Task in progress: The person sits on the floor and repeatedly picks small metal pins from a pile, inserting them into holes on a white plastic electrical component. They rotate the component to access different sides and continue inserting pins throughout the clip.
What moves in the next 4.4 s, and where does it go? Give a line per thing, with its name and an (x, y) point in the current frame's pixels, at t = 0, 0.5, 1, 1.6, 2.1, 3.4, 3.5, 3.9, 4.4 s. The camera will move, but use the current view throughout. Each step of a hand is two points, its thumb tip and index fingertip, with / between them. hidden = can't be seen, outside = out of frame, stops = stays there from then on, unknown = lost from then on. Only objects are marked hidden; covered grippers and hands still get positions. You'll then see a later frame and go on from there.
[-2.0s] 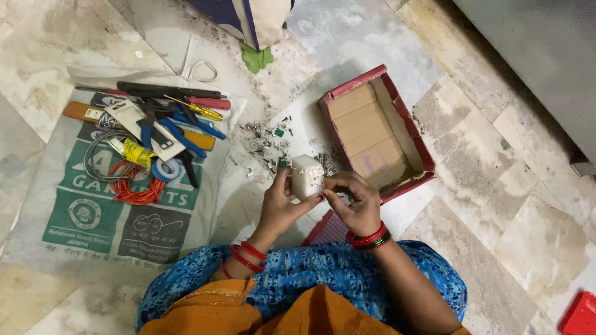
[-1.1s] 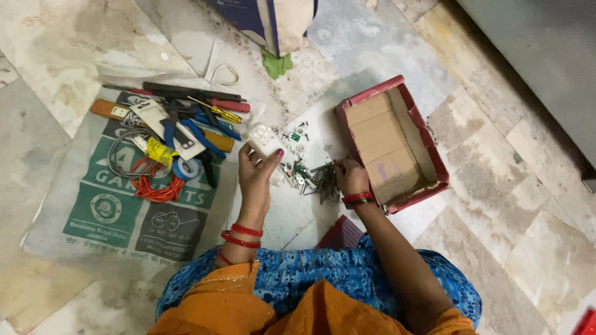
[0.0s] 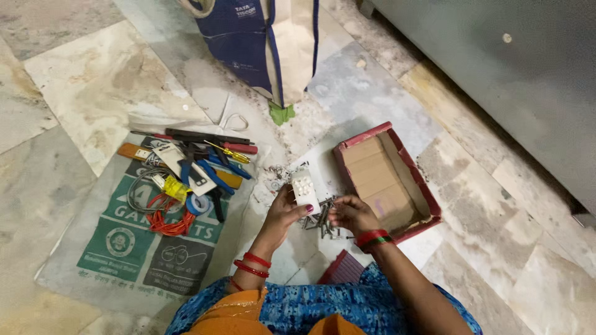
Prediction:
white plastic electrical component: (304, 190) (309, 198) (311, 200) (316, 203) (317, 205) (319, 206) (319, 206) (321, 206) (258, 173)
left hand: (309, 209)/(303, 184) (317, 211)/(305, 191) (319, 219)/(297, 189) (325, 223)/(302, 189) (321, 214)/(307, 196) (325, 218)/(306, 196) (324, 218)/(306, 197) (327, 219)/(308, 195) (262, 178)/(246, 171)
right hand: (342, 205)/(339, 203) (342, 214)/(339, 211) (337, 218)/(334, 212) (336, 215)/(333, 209) (342, 211)/(343, 206) (339, 209)/(342, 205) (340, 209)/(342, 205) (341, 208)/(345, 206) (341, 195)/(341, 193)

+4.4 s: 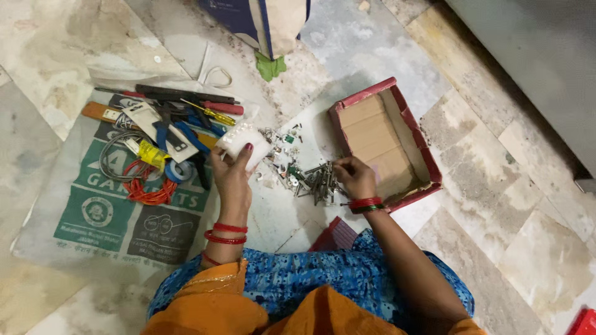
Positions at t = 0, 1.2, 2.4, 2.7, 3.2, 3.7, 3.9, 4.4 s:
white plastic electrical component: (244, 144) (258, 144) (291, 167) (294, 170) (300, 176) (301, 176) (301, 176) (305, 181)
left hand: (249, 150)/(231, 142) (263, 149)/(247, 140) (293, 171)/(281, 157) (293, 171)/(284, 157) (298, 176)/(292, 162) (304, 181)/(292, 165) (305, 182)/(292, 165) (301, 179)/(298, 165)
right hand: (337, 167)/(337, 164) (295, 152)/(295, 151) (337, 190)/(338, 175) (338, 184)/(338, 174) (337, 179)/(340, 177) (341, 177)/(337, 171) (342, 181)/(339, 172) (337, 182)/(333, 175)

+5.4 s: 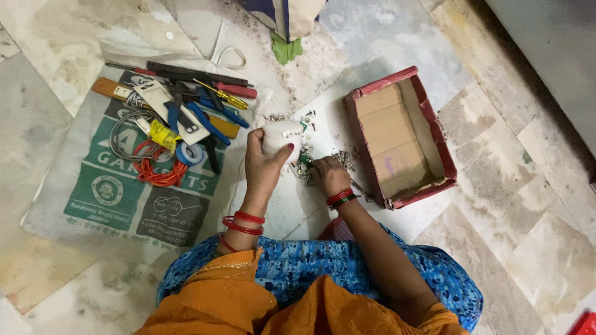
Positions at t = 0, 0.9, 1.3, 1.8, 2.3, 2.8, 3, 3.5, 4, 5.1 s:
white plastic electrical component: (282, 139) (296, 151) (302, 160) (306, 164) (309, 166) stops
left hand: (291, 147)/(270, 131) (299, 155)/(285, 140) (305, 162)/(294, 146) (308, 164)/(298, 149) (310, 167)/(300, 152) stops
right hand: (313, 170)/(315, 165) (354, 178)/(350, 180) (355, 174)/(344, 169) (351, 173)/(348, 165) (348, 173)/(344, 169) (352, 172)/(348, 165) (348, 175)/(350, 168) (340, 182)/(335, 174) (346, 175)/(336, 168) (343, 177)/(341, 171)

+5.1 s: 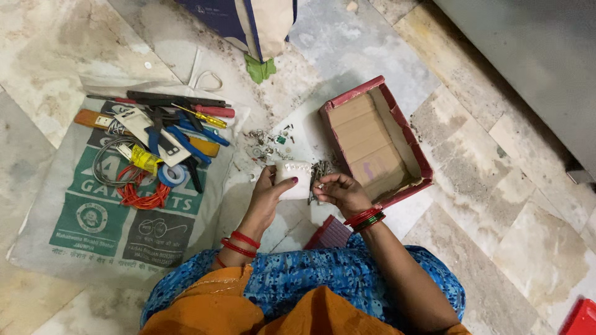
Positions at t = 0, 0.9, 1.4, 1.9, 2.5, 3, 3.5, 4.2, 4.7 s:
white plastic electrical component: (293, 180) (294, 179) (295, 181) (297, 182) (266, 162) (269, 161) (270, 163) (296, 189) (305, 198)
left hand: (294, 180)/(285, 166) (294, 181)/(285, 167) (297, 183)/(287, 169) (301, 186)/(289, 171) (268, 163)/(255, 153) (273, 162)/(260, 153) (272, 161)/(260, 152) (282, 186)/(296, 174) (297, 196)/(306, 180)
right hand: (325, 186)/(323, 180) (325, 188)/(320, 183) (326, 189)/(328, 183) (327, 187)/(330, 181) (321, 182)/(320, 176) (307, 175)/(305, 172) (304, 173)/(309, 172) (319, 188)/(321, 183) (324, 194)/(323, 190)

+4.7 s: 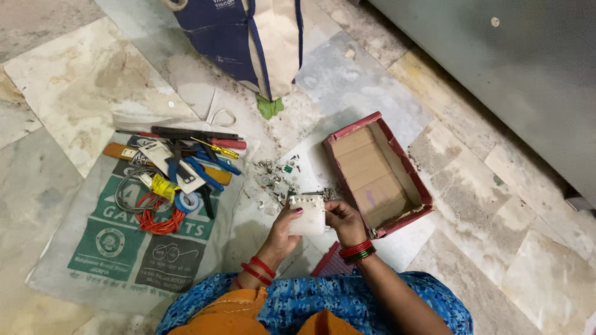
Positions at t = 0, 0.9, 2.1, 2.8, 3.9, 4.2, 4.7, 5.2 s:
white plastic electrical component: (306, 214) (301, 211) (297, 199) (303, 199) (305, 201) (302, 197) (256, 174) (265, 176)
left hand: (298, 211)/(307, 198) (290, 209)/(296, 198) (302, 204)/(289, 191) (311, 211)/(293, 195) (313, 213)/(296, 198) (309, 207)/(291, 193) (255, 176)/(246, 172) (263, 178)/(254, 173)
right hand: (325, 212)/(324, 209) (322, 212)/(316, 205) (331, 205)/(329, 201) (326, 203)/(325, 198) (325, 201)/(327, 199) (323, 202)/(328, 199) (310, 194)/(311, 191) (299, 186)/(298, 184)

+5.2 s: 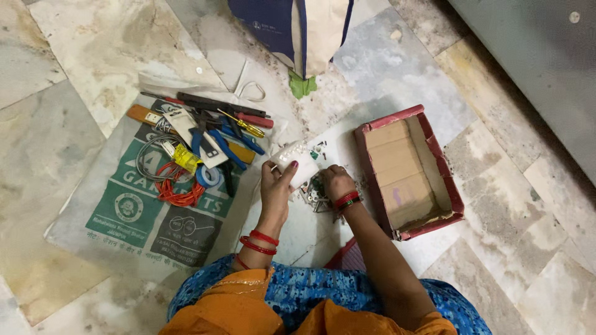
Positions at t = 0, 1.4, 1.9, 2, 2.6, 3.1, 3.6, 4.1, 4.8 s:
white plastic electrical component: (295, 164) (325, 185) (329, 192) (331, 192) (334, 193) (335, 195) (335, 195) (333, 197) (281, 156)
small metal pin: hidden (357, 207) (351, 203) (351, 203) (348, 201) (348, 200) (348, 198) hidden hidden
left hand: (294, 166)/(282, 159) (326, 188)/(316, 177) (333, 198)/(317, 184) (334, 199)/(319, 185) (338, 207)/(321, 187) (339, 210)/(323, 189) (339, 210)/(324, 190) (337, 211)/(322, 192) (281, 160)/(269, 153)
right hand: (324, 175)/(323, 173) (364, 209)/(359, 203) (359, 207)/(355, 201) (357, 206)/(354, 200) (352, 203)/(358, 199) (354, 202)/(361, 197) (354, 200)/(361, 197) (350, 200)/(357, 200) (331, 166)/(333, 162)

